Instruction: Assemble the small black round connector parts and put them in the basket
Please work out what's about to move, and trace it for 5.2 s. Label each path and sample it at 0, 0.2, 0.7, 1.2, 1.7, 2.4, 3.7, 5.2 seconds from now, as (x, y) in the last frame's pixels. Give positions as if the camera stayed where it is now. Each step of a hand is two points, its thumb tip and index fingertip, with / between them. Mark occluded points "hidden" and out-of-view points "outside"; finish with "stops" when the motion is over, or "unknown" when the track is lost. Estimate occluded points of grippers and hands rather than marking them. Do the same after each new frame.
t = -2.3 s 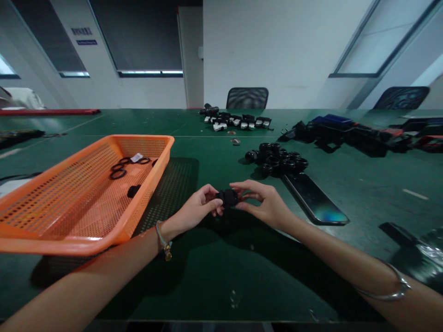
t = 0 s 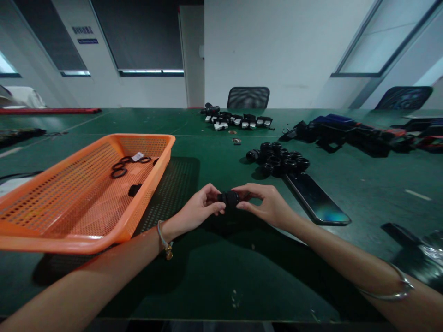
left hand: (229, 206)/(218, 200) (229, 205)/(219, 200) (228, 201)/(219, 199) (229, 204)/(219, 199) (227, 199)/(219, 200) (229, 205)/(220, 199) (229, 206)/(221, 200) (224, 192)/(225, 203)
right hand: (235, 204)/(228, 195) (235, 205)/(229, 196) (238, 205)/(226, 183) (237, 205)/(228, 192) (237, 205)/(225, 183) (235, 210)/(227, 193) stops

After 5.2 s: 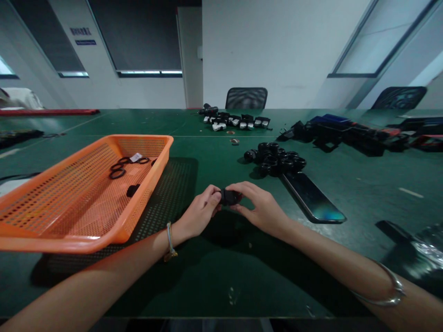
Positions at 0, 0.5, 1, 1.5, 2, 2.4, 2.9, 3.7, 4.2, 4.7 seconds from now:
black round connector assembly: (228, 197) (226, 208) (226, 207) (225, 207) (227, 199) (225, 204) (227, 208) (241, 185) (259, 143) (259, 143)
left hand: (222, 192)/(224, 202) (217, 188)/(215, 208) (216, 194)/(216, 210) (225, 202)/(216, 205) (216, 184)/(216, 204) (215, 191)/(216, 205) (221, 203)/(214, 208) (222, 200)/(221, 187) (145, 166)/(150, 168) unknown
right hand: (232, 204)/(225, 194) (224, 216)/(224, 205) (226, 201)/(229, 210) (226, 194)/(228, 214) (228, 208)/(222, 194) (226, 200)/(221, 206) (223, 195)/(229, 222) (240, 186)/(239, 182) (261, 177)/(266, 171) (259, 172)/(267, 164)

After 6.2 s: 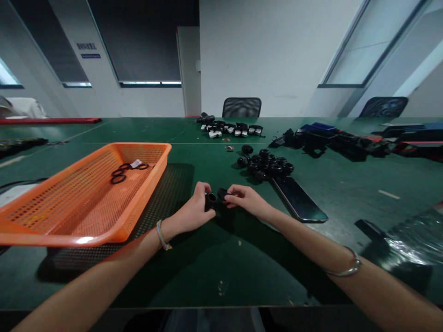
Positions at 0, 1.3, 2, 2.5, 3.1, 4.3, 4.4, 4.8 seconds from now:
left hand: (212, 210)/(213, 192) (221, 202)/(216, 198) (215, 197)/(213, 196) stops
right hand: (223, 199)/(228, 199) (226, 206)/(221, 190) stops

